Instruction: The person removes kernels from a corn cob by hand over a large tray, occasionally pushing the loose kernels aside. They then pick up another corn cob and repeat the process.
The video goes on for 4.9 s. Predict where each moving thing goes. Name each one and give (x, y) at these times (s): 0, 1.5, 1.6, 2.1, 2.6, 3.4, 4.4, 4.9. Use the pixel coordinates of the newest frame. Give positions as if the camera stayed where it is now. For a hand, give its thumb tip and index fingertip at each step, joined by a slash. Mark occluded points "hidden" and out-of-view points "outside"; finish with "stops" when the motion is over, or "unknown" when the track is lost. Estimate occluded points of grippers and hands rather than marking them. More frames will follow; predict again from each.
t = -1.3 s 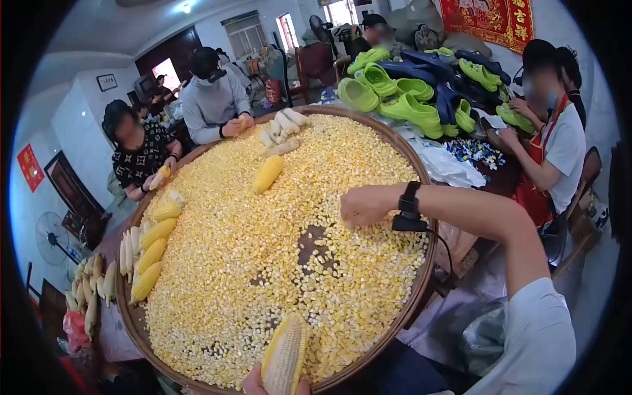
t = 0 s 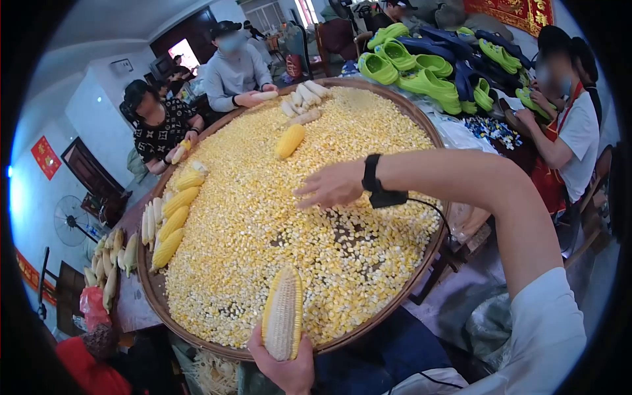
partly shelled corn cob: (282, 316) (324, 312) (329, 311) (327, 301) stops
left hand: (302, 338)/(257, 325) (326, 336)/(293, 306) (326, 334)/(298, 302) (317, 318)/(301, 300) (310, 315)/(295, 303) (313, 318)/(290, 302) (308, 317)/(288, 305) (309, 317)/(287, 307)
right hand: (323, 212)/(301, 209) (350, 314)/(327, 276) (356, 313)/(340, 276) (355, 296)/(348, 278) stops

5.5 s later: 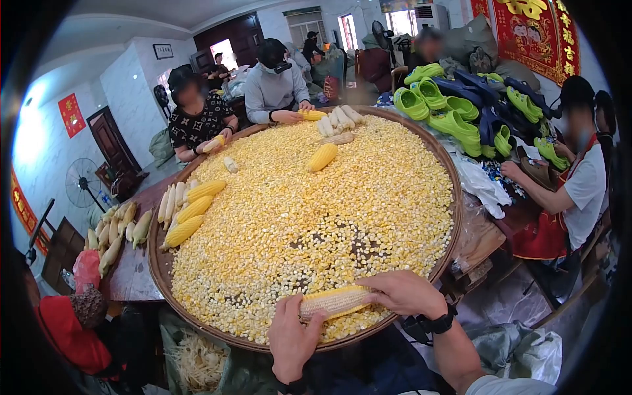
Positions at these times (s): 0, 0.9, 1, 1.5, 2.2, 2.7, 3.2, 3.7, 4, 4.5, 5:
loose corn kernels: (311, 222) (282, 228) (284, 227) (285, 228) (322, 224) stops
right hand: (365, 299)/(360, 283) (255, 293)/(235, 297) (247, 274)/(229, 277) (273, 223)/(273, 224) (360, 313)/(343, 285) (364, 307)/(345, 284) stops

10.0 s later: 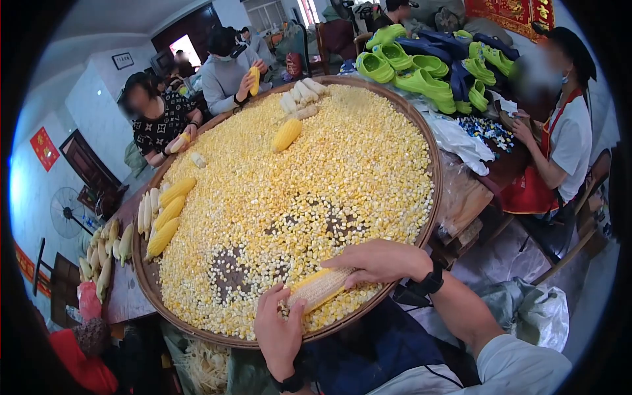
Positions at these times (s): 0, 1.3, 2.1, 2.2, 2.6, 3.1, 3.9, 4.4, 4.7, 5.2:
left hand: (301, 304)/(286, 293) (300, 304)/(288, 293) (300, 303)/(290, 293) (301, 304)/(291, 292) (305, 304)/(293, 285) (302, 303)/(289, 285) (305, 307)/(296, 294) (304, 304)/(295, 285) (305, 305)/(295, 284) (305, 306)/(296, 293)

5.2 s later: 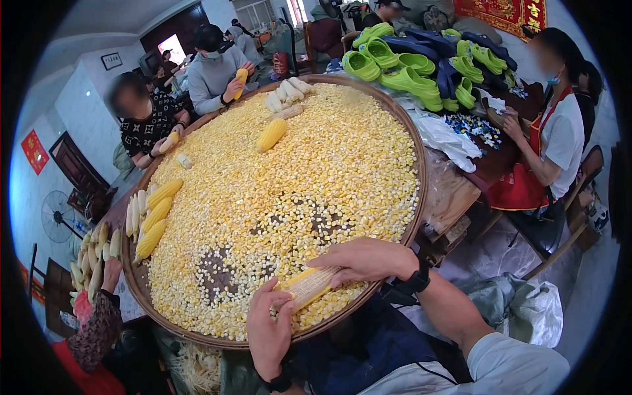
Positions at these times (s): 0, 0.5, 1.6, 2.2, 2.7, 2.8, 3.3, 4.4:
left hand: (291, 306)/(282, 293) (292, 304)/(282, 288) (289, 305)/(279, 283) (290, 304)/(283, 284) (288, 303)/(278, 287) (288, 303)/(279, 283) (290, 304)/(284, 283) (292, 302)/(287, 280)

